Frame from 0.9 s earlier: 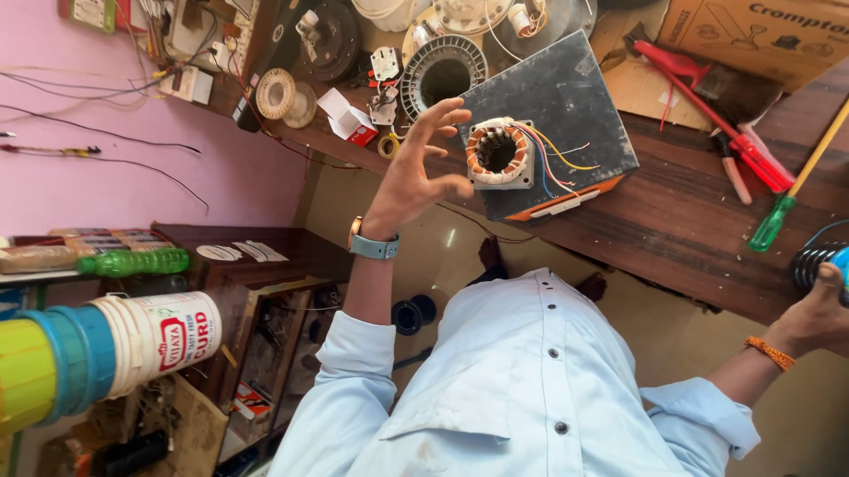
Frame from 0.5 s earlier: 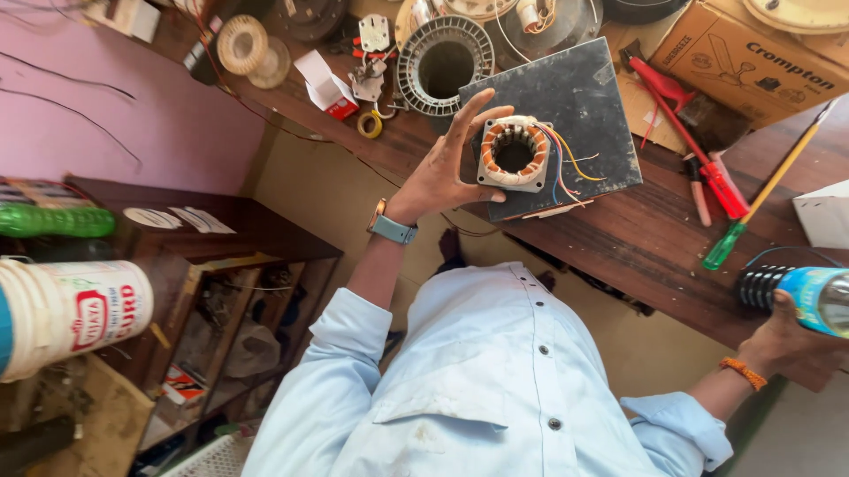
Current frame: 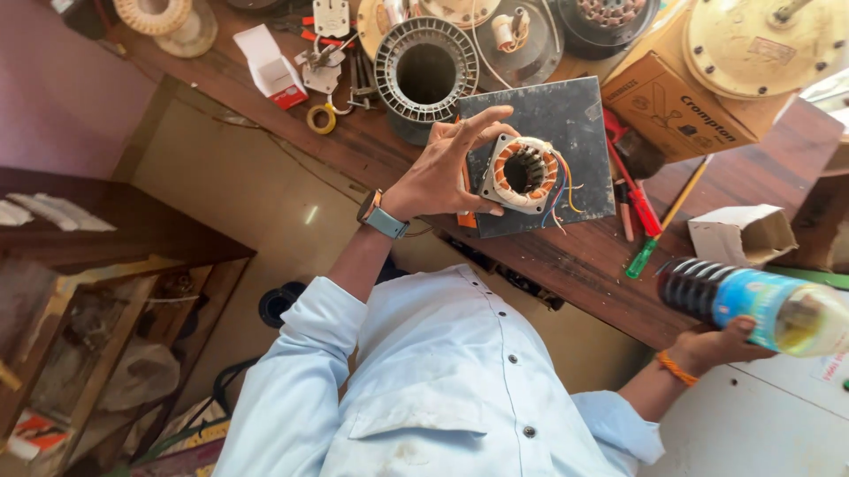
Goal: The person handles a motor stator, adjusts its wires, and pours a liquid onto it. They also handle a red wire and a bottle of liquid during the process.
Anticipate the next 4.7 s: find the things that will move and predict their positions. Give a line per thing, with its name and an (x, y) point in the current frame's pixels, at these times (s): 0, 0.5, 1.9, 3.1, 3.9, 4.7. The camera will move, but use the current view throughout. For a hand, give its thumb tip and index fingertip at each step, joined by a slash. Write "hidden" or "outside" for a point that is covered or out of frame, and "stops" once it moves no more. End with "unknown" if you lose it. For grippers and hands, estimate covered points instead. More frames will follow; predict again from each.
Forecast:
plastic varnish bottle with blue label and yellow cap: (753, 305) (788, 303) (739, 126) (750, 142) (736, 143) (733, 148)
small copper-wound motor stator with wires: (521, 174) (552, 152) (546, 156) stops
left hand: (500, 219)/(505, 110) (525, 201)/(554, 85) (344, 216)/(346, 211) (338, 243)/(339, 242) stops
right hand: (779, 310)/outside (706, 318)/outside (697, 196)/(687, 81) (693, 208)/(706, 94) (683, 204)/(698, 93) (671, 203)/(697, 91)

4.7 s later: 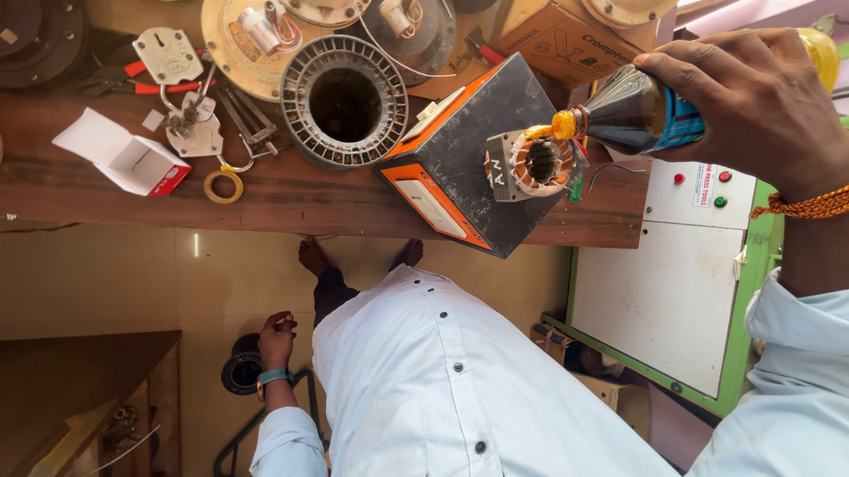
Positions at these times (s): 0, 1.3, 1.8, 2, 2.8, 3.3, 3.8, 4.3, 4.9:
plastic varnish bottle with blue label and yellow cap: (687, 106) (692, 117) (686, 108) (692, 107) (695, 126) (695, 138) (694, 151) (685, 158) (701, 138)
left hand: (293, 297)/(294, 296) (299, 291)/(298, 289) (301, 291)/(299, 288) (301, 291)/(299, 290) (303, 288)/(302, 286) (300, 285)/(300, 285) (301, 278)/(302, 284) (302, 279)/(301, 283) (291, 275)/(302, 282)
right hand: (641, 163)/(644, 60) (659, 166)/(652, 81) (646, 165)/(640, 68) (651, 169)/(642, 71) (672, 178)/(647, 91) (666, 187)/(649, 102) (662, 200)/(644, 114) (658, 208)/(631, 122) (667, 180)/(652, 100)

